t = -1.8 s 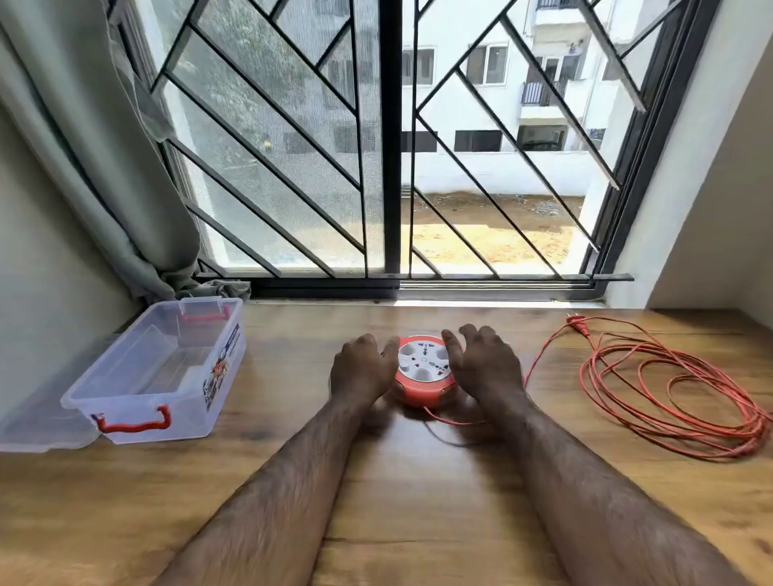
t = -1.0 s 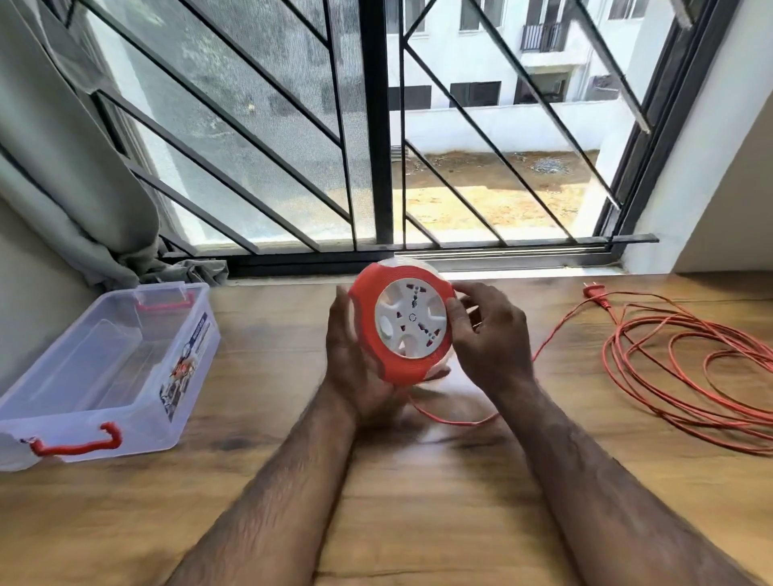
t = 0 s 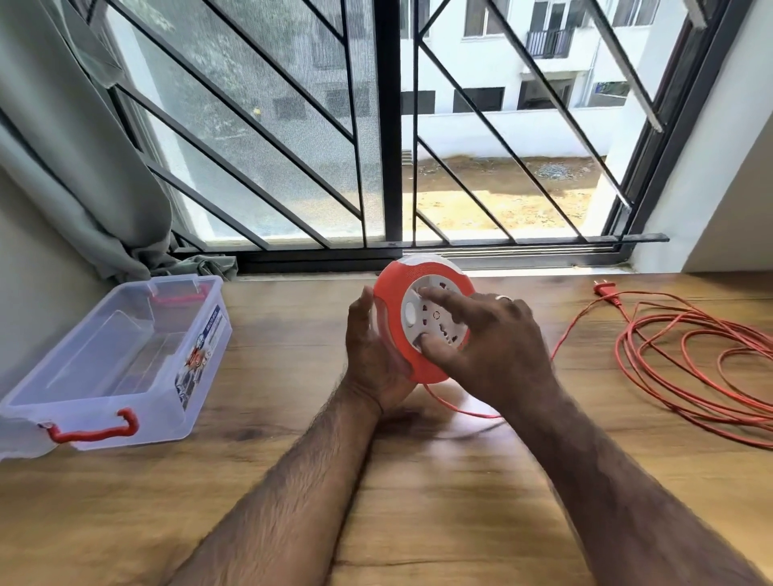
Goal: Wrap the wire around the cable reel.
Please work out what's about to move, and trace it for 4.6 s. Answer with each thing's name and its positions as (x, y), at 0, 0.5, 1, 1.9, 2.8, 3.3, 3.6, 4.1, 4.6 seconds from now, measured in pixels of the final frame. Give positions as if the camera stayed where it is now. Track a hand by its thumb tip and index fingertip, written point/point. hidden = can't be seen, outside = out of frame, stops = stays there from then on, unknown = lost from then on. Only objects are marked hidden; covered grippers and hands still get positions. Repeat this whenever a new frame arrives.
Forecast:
left hand: (385, 286)/(440, 288) (377, 283)/(431, 285) (395, 288)/(442, 297) (387, 286)/(446, 303) (382, 286)/(444, 299) (396, 289)/(453, 302) stops
right hand: (422, 336)/(420, 286) (443, 334)/(424, 295) (436, 344)/(421, 300) (452, 355)/(413, 321) (455, 356)/(409, 329) (430, 345)/(428, 296) (423, 327)/(439, 296) (457, 347)/(412, 323) (422, 334)/(438, 298)

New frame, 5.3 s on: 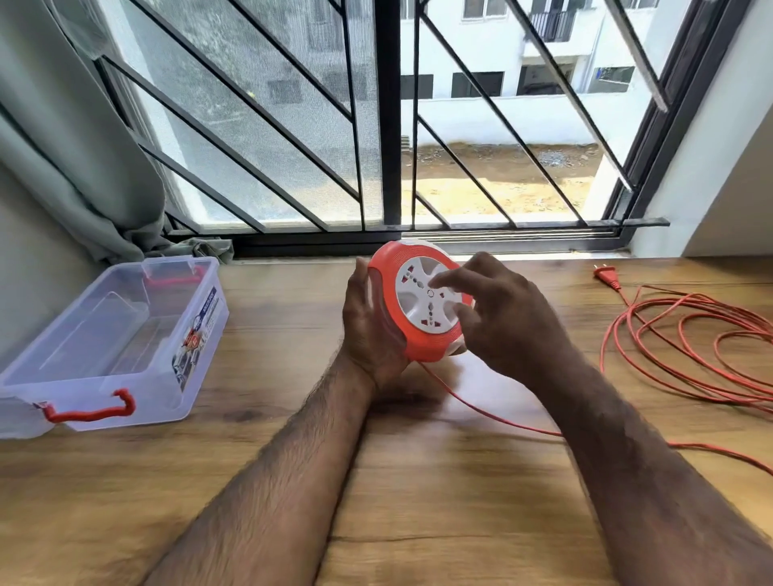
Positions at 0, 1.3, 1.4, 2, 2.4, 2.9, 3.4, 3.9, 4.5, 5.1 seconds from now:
red and white cable reel: (418, 300) (426, 310) (426, 309) (429, 313) (421, 310) (423, 311) (422, 314) (430, 319) stops
red power cord with plug: (692, 356) (718, 353) (723, 354) (713, 356) (692, 354) (693, 354) (697, 351) stops
left hand: (373, 260)/(437, 272) (386, 264)/(454, 281) (383, 266)/(452, 281) (384, 269)/(455, 280) (380, 268)/(448, 276) (381, 270)/(448, 279) (382, 268)/(448, 280) (383, 270)/(454, 287) stops
right hand: (453, 311)/(428, 291) (454, 334)/(416, 292) (455, 334)/(416, 301) (425, 328)/(429, 277) (465, 329)/(422, 316) (458, 331)/(417, 308) (464, 338)/(414, 323) (447, 334)/(406, 302) (454, 326)/(424, 302) (428, 338)/(418, 285)

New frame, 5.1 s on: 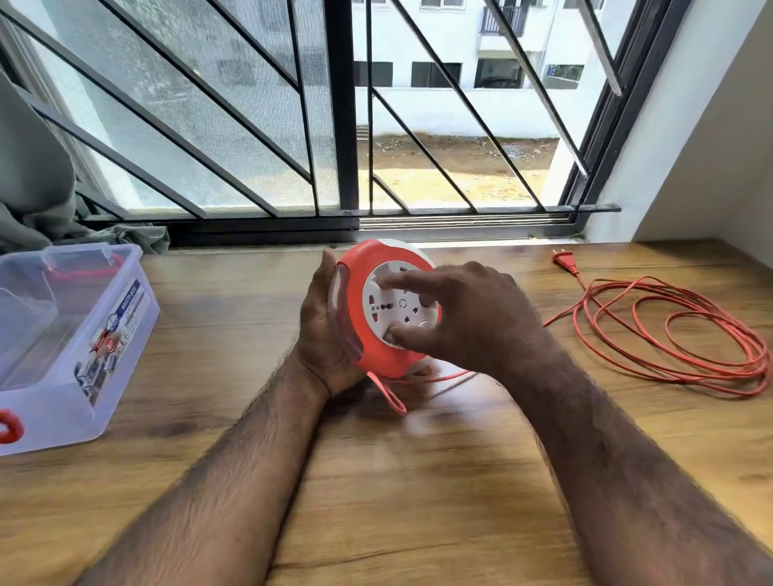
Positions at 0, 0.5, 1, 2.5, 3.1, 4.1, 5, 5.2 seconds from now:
red power cord with plug: (668, 337) (672, 338) (667, 339) (674, 339) (672, 354) (667, 372) (658, 375) (656, 376)
left hand: (335, 257)/(413, 276) (339, 255)/(415, 273) (337, 257)/(415, 276) (338, 259)/(414, 278) (339, 254)/(404, 261) (339, 257)/(403, 265) (328, 255)/(405, 267) (337, 255)/(411, 271)
right hand: (387, 331)/(374, 272) (401, 303)/(397, 276) (413, 320)/(364, 290) (419, 325)/(358, 307) (377, 289)/(399, 260) (380, 316)/(389, 267) (407, 317)/(366, 283) (400, 326)/(368, 282)

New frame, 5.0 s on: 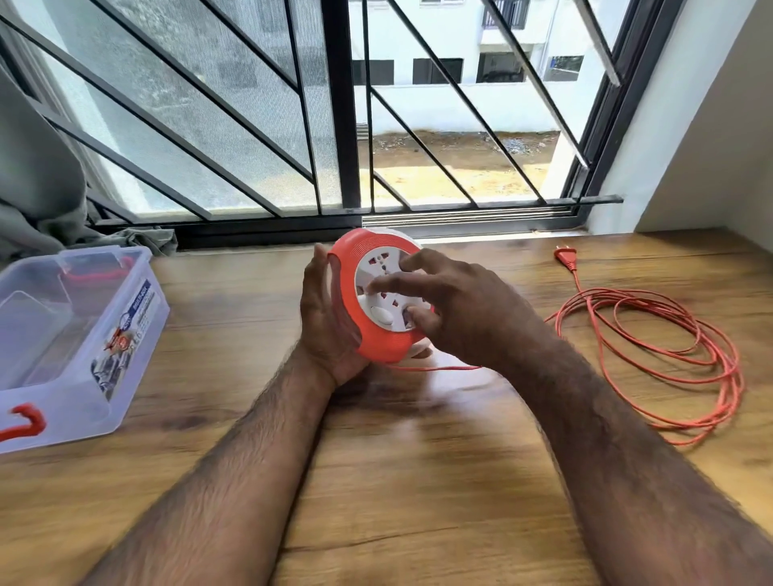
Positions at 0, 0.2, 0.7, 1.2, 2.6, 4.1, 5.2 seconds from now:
red power cord with plug: (652, 360) (650, 362) (642, 368) (645, 368) (648, 365) (644, 370) (628, 368)
left hand: (330, 252)/(406, 262) (338, 252)/(411, 266) (343, 250)/(406, 258) (339, 252)/(409, 262) (339, 252)/(412, 263) (348, 252)/(415, 266) (345, 252)/(417, 264)
right hand: (407, 310)/(367, 278) (400, 318)/(369, 277) (376, 282)/(403, 268) (415, 325)/(367, 289) (407, 315)/(365, 281) (382, 314)/(388, 263) (381, 314)/(389, 264)

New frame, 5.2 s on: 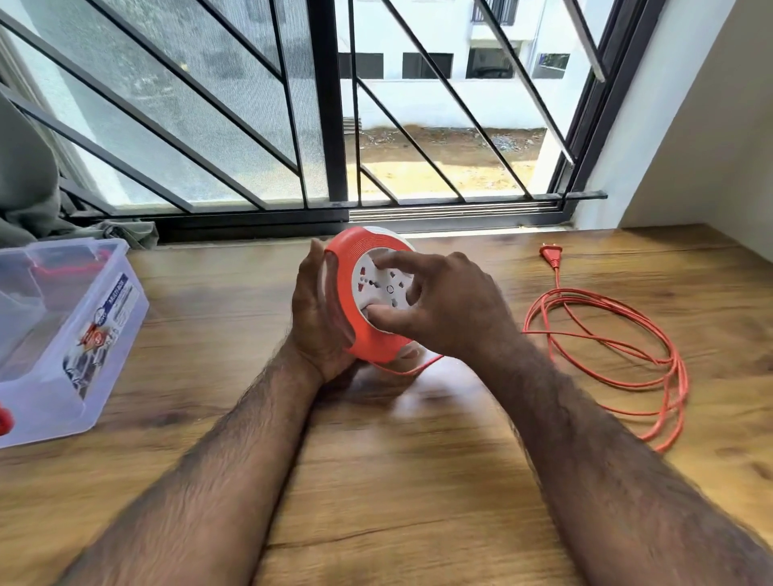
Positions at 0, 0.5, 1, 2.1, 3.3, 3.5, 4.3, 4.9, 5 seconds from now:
right hand: (366, 308)/(374, 257) (400, 297)/(373, 279) (388, 312)/(353, 276) (405, 308)/(354, 294) (408, 308)/(356, 300) (397, 308)/(351, 281) (377, 279)/(391, 258) (382, 312)/(362, 261) (375, 312)/(370, 257)

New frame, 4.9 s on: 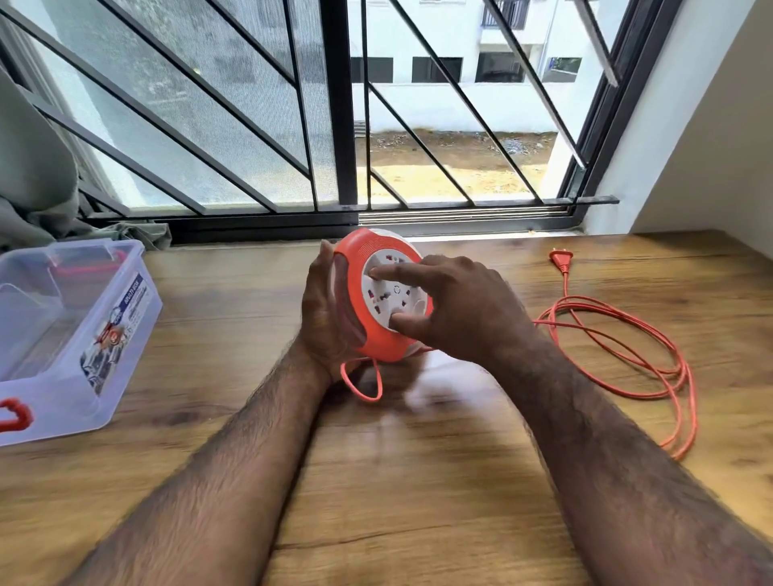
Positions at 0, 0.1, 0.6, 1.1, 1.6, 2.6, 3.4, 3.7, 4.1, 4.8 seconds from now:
right hand: (391, 315)/(372, 265) (384, 315)/(380, 261) (382, 286)/(399, 256) (407, 312)/(366, 283) (376, 313)/(382, 267) (383, 316)/(378, 266) (411, 296)/(376, 277) (413, 313)/(361, 300) (374, 311)/(379, 257) (420, 309)/(366, 309)

